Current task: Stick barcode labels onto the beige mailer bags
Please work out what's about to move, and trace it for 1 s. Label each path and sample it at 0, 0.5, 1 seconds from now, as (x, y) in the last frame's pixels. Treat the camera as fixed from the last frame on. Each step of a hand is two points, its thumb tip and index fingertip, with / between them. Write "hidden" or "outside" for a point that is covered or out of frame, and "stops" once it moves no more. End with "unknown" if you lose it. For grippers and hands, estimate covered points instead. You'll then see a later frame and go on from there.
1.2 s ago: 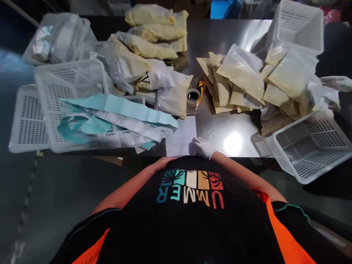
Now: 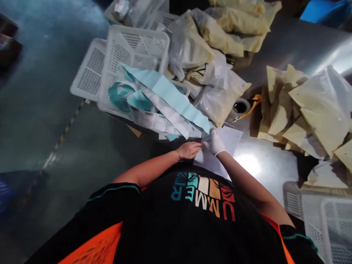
teal-backed barcode label strips: (157, 101) (164, 102) (161, 101)
left hand: (197, 151)/(201, 150) (144, 113)/(128, 100) (148, 126)/(139, 105)
right hand: (203, 142)/(211, 129) (211, 126)/(211, 124) (186, 128)/(200, 110)

